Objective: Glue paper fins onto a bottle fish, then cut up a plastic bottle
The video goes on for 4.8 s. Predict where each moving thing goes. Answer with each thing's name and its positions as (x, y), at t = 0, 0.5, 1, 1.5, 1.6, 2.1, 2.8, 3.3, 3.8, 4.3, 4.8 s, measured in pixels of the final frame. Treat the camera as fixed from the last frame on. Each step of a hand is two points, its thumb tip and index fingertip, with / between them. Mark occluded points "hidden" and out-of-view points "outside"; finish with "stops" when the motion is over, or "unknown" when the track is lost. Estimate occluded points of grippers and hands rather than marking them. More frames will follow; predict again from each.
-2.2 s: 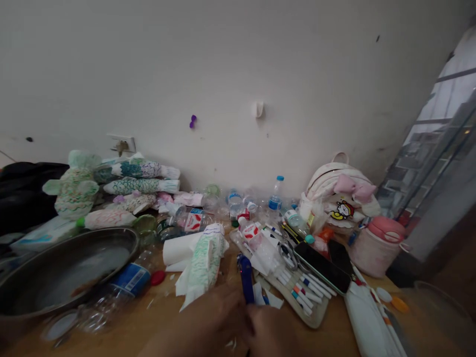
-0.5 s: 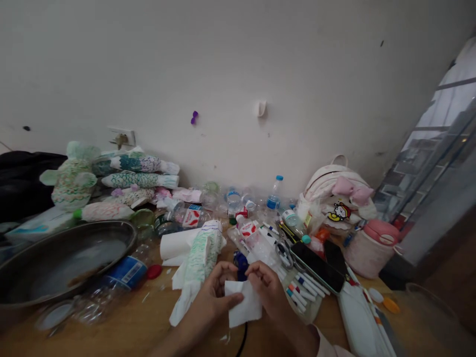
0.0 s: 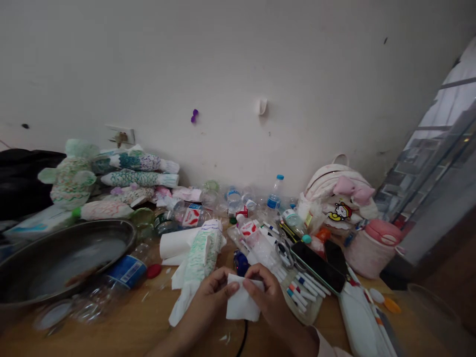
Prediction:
small white paper piece: (242, 299) (240, 297) (244, 285) (241, 289) (235, 291) (237, 289) (232, 297) (231, 290) (239, 293) stops
left hand: (241, 282)/(235, 285) (240, 276)/(236, 284) (235, 275)/(230, 279) (238, 276)/(236, 279) (235, 272)/(234, 277) (235, 273)/(234, 278) (232, 267)/(231, 283) (236, 270)/(230, 277) unknown
right hand: (244, 282)/(246, 283) (246, 281)/(247, 287) (251, 271)/(251, 273) (247, 275)/(249, 277) (244, 279)/(249, 282) (246, 276)/(249, 280) (241, 284)/(246, 289) (242, 280)/(246, 286) (247, 270)/(250, 276) (243, 281)/(244, 282) (243, 279)/(244, 274)

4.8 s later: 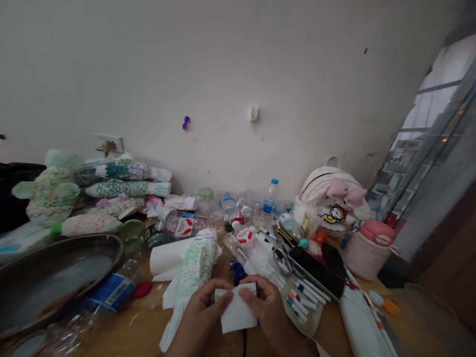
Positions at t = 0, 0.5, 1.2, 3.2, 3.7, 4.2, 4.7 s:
small white paper piece: (237, 308) (239, 311) (239, 310) (242, 299) (244, 306) (242, 308) (236, 308)
left hand: (238, 292)/(232, 292) (233, 288)/(233, 300) (236, 293)/(228, 290) (236, 307)/(244, 301) (236, 312)/(243, 307) (243, 309)/(234, 319) (237, 305)/(228, 303)
right hand: (240, 292)/(241, 286) (241, 292)/(244, 293) (260, 275)/(248, 287) (241, 288)/(247, 294) (243, 286)/(246, 297) (239, 293)/(245, 302) (236, 299)/(239, 302)

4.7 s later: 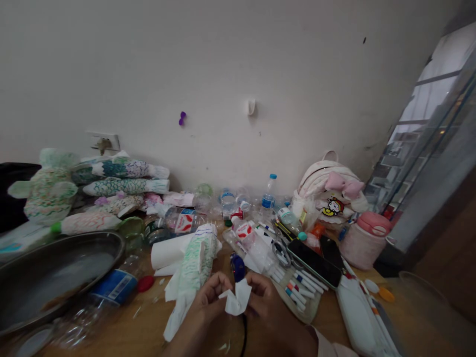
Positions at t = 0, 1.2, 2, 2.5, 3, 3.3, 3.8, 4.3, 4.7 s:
small white paper piece: (237, 298) (237, 303) (237, 295) (240, 303) (236, 289) (233, 312) (239, 304) (231, 298) (231, 300)
left hand: (238, 295)/(229, 293) (239, 292)/(227, 289) (233, 294)/(229, 291) (235, 290)/(224, 278) (236, 290)/(232, 279) (239, 284)/(233, 290) (236, 281)/(230, 287) (232, 276)/(226, 280) (233, 279)/(227, 280)
right hand: (237, 290)/(240, 293) (233, 325)/(242, 302) (240, 289)/(244, 290) (247, 292)/(250, 295) (249, 288)/(259, 291) (245, 290)/(251, 295) (254, 273)/(248, 271) (242, 289)/(234, 283) (239, 286)/(232, 284)

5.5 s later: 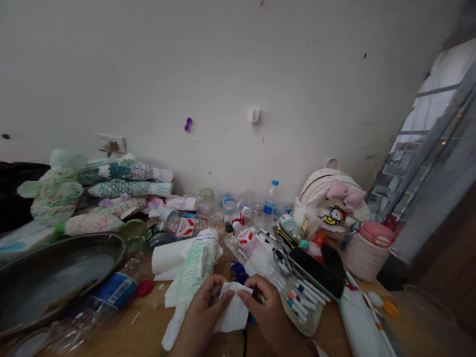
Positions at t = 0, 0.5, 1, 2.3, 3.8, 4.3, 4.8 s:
small white paper piece: (233, 307) (233, 309) (235, 310) (235, 322) (235, 324) (232, 318) (232, 315)
left hand: (238, 290)/(228, 288) (238, 288)/(228, 290) (240, 293)/(233, 296) (241, 297)/(233, 296) (240, 296)/(235, 287) (238, 293)/(231, 292) (237, 296)/(233, 303)

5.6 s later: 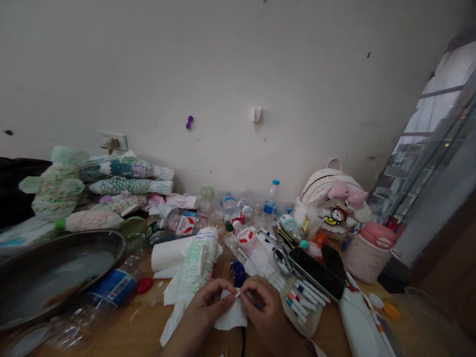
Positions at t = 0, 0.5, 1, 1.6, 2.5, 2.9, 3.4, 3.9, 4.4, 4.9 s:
small white paper piece: (231, 310) (235, 310) (236, 314) (233, 320) (227, 325) (231, 326) (227, 314) (232, 307) (237, 319) (232, 295)
left hand: (240, 295)/(233, 295) (242, 296)/(230, 296) (242, 296)/(233, 300) (238, 300)/(230, 302) (245, 309)/(233, 311) (243, 297)/(238, 315) (246, 298)/(236, 308) (237, 307)/(240, 309) (240, 308)/(236, 330) (237, 295)/(237, 321)
right hand: (242, 295)/(240, 299) (238, 296)/(238, 292) (244, 289)/(246, 300) (238, 301)/(236, 305) (238, 302)/(241, 301) (238, 303)/(245, 293) (236, 295)/(238, 296) (240, 299)/(236, 307) (238, 305)/(239, 298) (229, 307)/(227, 315)

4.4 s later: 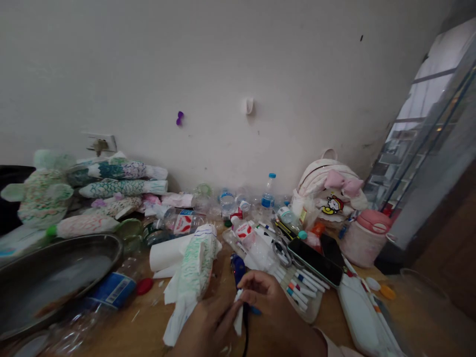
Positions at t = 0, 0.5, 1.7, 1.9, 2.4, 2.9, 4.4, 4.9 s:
small white paper piece: (239, 312) (232, 290) (238, 292) (238, 296) (232, 295) (237, 297) stops
left hand: (241, 301)/(238, 322) (237, 290)/(239, 315) (239, 291)/(235, 309) (240, 297)/(240, 292) (235, 285)/(228, 297) (238, 286)/(234, 296) (237, 291)/(238, 289) (239, 295)/(237, 300)
right hand: (238, 299)/(239, 291) (229, 302)/(228, 309) (241, 291)/(234, 302) (240, 297)/(237, 313) (240, 285)/(235, 293) (242, 287)/(242, 298) (240, 290)/(239, 297) (243, 288)/(244, 292)

